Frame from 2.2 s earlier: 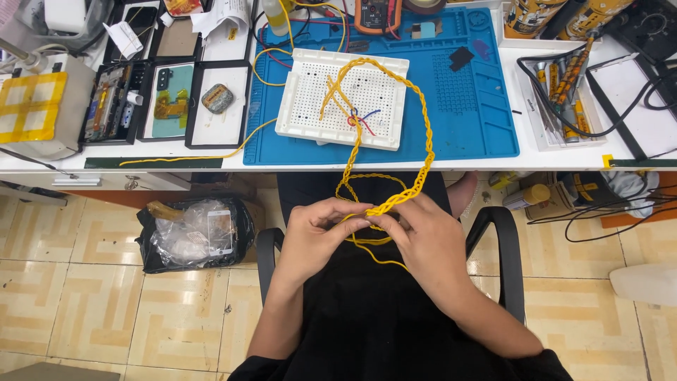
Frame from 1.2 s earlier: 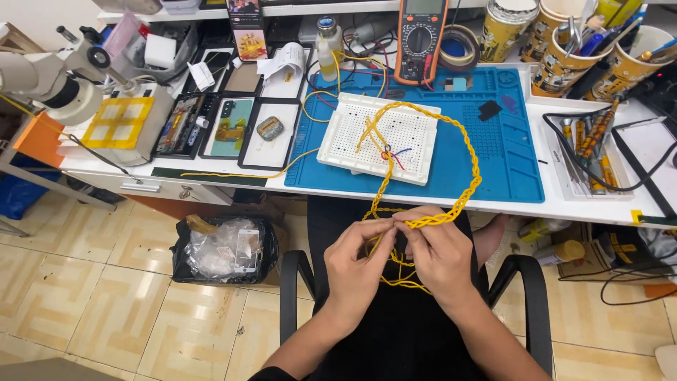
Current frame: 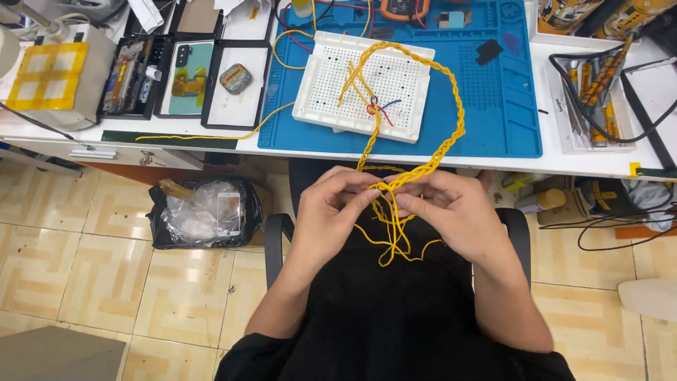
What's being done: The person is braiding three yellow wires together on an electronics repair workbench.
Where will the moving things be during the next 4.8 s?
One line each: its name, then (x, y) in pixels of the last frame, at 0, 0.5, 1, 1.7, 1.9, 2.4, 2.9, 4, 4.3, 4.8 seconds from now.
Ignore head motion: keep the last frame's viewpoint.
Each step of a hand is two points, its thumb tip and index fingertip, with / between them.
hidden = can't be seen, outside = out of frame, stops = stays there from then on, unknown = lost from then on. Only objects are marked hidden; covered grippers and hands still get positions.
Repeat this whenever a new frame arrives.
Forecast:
braided yellow wires: (438, 157) (440, 160) (442, 156) (458, 180) (471, 183) (517, 187) (544, 203) (487, 200) (490, 178) (474, 175)
left hand: (379, 193)/(380, 178) (384, 193)/(386, 179) (382, 221)/(389, 202) (381, 213)/(365, 191) (386, 211)/(378, 215) (369, 246)/(373, 254) (357, 315)/(378, 227) (399, 237)/(396, 223) (401, 212)/(394, 198) (396, 187)/(391, 182)
right hand: (398, 201)/(394, 188) (390, 202)/(395, 190) (387, 219)/(393, 201) (391, 202)/(380, 190) (401, 199)/(393, 190) (434, 207)/(428, 200) (452, 214)/(449, 205) (407, 223)/(396, 227) (412, 198)/(402, 181) (400, 188)/(396, 175)

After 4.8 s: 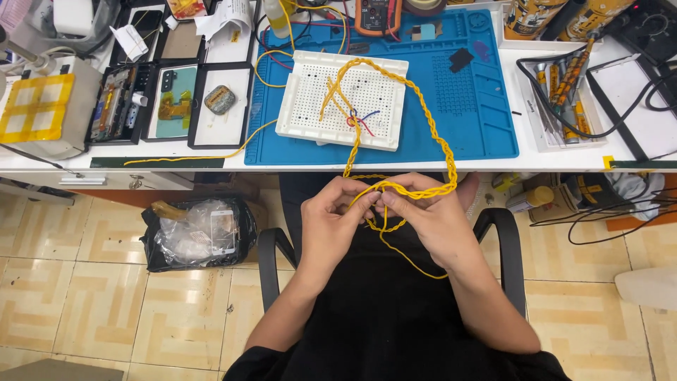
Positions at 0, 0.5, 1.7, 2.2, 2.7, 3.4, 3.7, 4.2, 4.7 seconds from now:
braided yellow wires: (452, 178) (461, 170) (463, 202) (460, 189) (467, 198) (461, 203) (462, 202) (459, 204) (461, 211)
left hand: (378, 194)/(373, 190) (384, 216)/(381, 191) (367, 209)/(366, 207) (374, 211)/(368, 202) (388, 232)/(377, 225) (377, 214)/(372, 203) (378, 214)/(373, 204) (371, 207)/(370, 197) (368, 210)/(367, 201)
right hand: (383, 195)/(379, 182) (381, 191)/(382, 183) (379, 203)/(369, 199) (387, 214)/(375, 190) (380, 215)/(372, 219) (385, 215)/(370, 196) (385, 207)/(374, 198) (383, 201)/(375, 190) (376, 200)/(367, 194)

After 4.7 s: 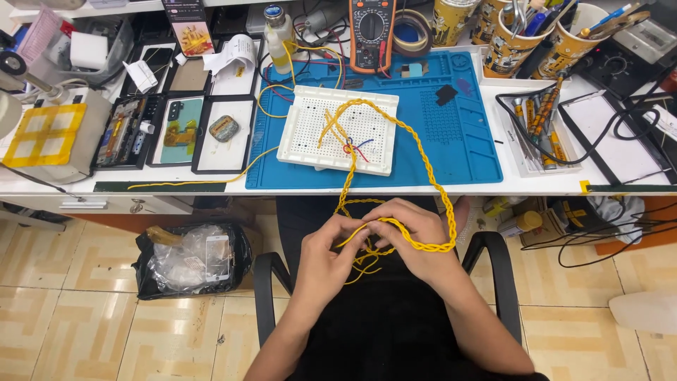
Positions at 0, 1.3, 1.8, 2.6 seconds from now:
braided yellow wires: (452, 233) (480, 214) (502, 214) (479, 227)
left hand: (365, 233)/(364, 224) (356, 236)/(365, 241) (295, 250)/(245, 208) (359, 239)/(368, 230)
right hand: (373, 223)/(364, 218) (409, 201)/(410, 200) (427, 201)/(431, 199) (389, 239)/(385, 232)

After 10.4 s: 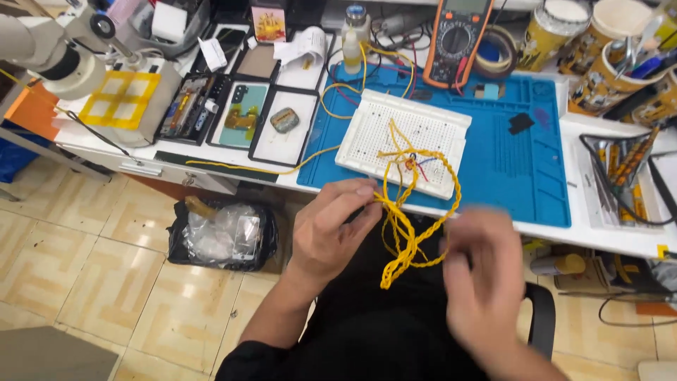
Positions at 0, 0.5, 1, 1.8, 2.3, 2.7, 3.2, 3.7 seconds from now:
braided yellow wires: (394, 271) (414, 224) (396, 218) (378, 218) (415, 235) (424, 248) (432, 286) (435, 292)
left hand: (379, 198)/(363, 197) (380, 201)/(364, 199) (365, 227)/(362, 211) (360, 221)/(350, 210) (374, 230)/(367, 212) (375, 239)/(370, 205) (382, 237)/(376, 235) (370, 238)/(378, 238)
right hand: (451, 264)/(434, 256) (390, 224)/(391, 198) (395, 229)/(385, 203) (384, 229)/(370, 208) (384, 227)/(381, 224) (389, 231)/(378, 236) (400, 224)/(389, 233) (392, 224)/(392, 232)

